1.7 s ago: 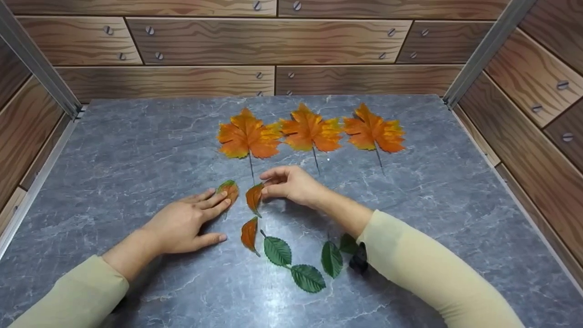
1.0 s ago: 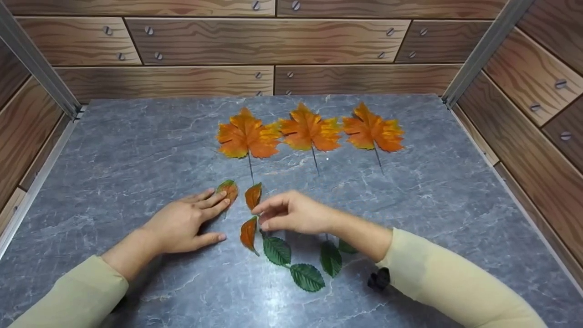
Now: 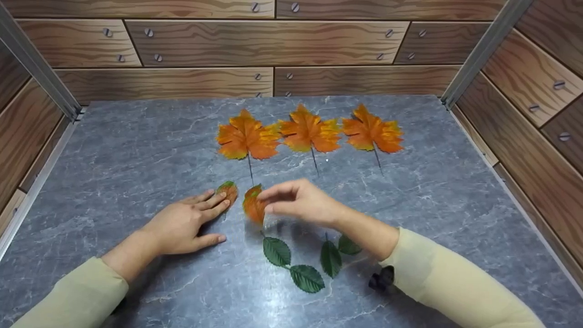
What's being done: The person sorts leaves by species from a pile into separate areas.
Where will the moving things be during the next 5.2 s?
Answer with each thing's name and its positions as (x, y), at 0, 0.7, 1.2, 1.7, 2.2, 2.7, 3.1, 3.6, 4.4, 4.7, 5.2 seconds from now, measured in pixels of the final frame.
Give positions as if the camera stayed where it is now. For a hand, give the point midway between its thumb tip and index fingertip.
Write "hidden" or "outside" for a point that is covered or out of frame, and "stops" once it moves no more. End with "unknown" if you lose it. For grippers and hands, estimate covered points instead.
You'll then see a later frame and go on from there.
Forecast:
small orange leaf: (254, 207) (279, 191) (278, 193) (279, 197) stops
green leaf: (349, 245) (349, 245) (349, 245) (349, 245) (349, 245) (349, 245) (351, 242) (352, 243) (347, 214) (362, 185) (380, 186)
right hand: (271, 208) (293, 190) (292, 193) (292, 194) (306, 195) (347, 222) (354, 240) (357, 243) (358, 218) (370, 192) (387, 184)

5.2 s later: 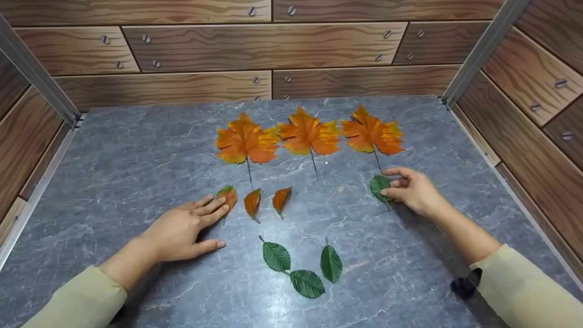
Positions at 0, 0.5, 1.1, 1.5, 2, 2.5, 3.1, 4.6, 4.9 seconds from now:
green leaf: (276, 256) (276, 256) (276, 256) (276, 256) (276, 256) (276, 256) (278, 257) (315, 212) (343, 191)
left hand: (239, 226) (239, 226) (238, 227) (239, 226) (237, 223) (248, 224) (291, 252) (329, 214) (353, 194)
right hand: (387, 186) (388, 188) (391, 202) (391, 208) stops

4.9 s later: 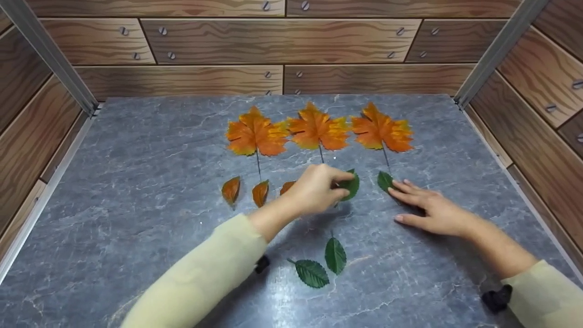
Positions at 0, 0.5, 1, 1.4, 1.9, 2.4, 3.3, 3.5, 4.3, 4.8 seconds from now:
green leaf: (350, 185) (368, 185) stops
left hand: (360, 188) (377, 186) (376, 189) (378, 191) (375, 188) (350, 226) (318, 271) (318, 272) (314, 270) (313, 262)

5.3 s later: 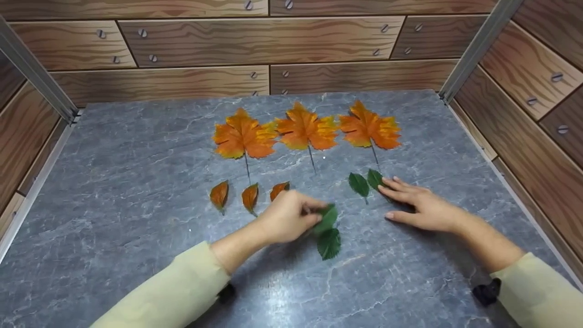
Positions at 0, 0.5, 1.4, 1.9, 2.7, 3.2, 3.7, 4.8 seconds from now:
green leaf: (326, 219) (342, 191) stops
green leaf: (329, 243) (329, 243) (329, 243) (329, 243) (329, 243) (329, 242) (329, 243) (333, 220)
left hand: (333, 216) (349, 189) (351, 191) (347, 193) (340, 240) (340, 242) (337, 244) (338, 224)

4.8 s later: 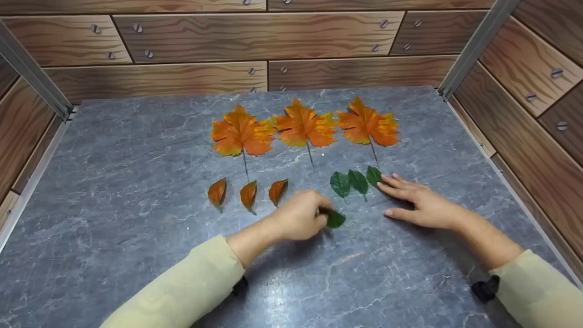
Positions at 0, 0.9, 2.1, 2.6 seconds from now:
green leaf: (333, 219) (334, 179) (326, 190) (327, 189)
left hand: (337, 222) (341, 181) (329, 187) (331, 188)

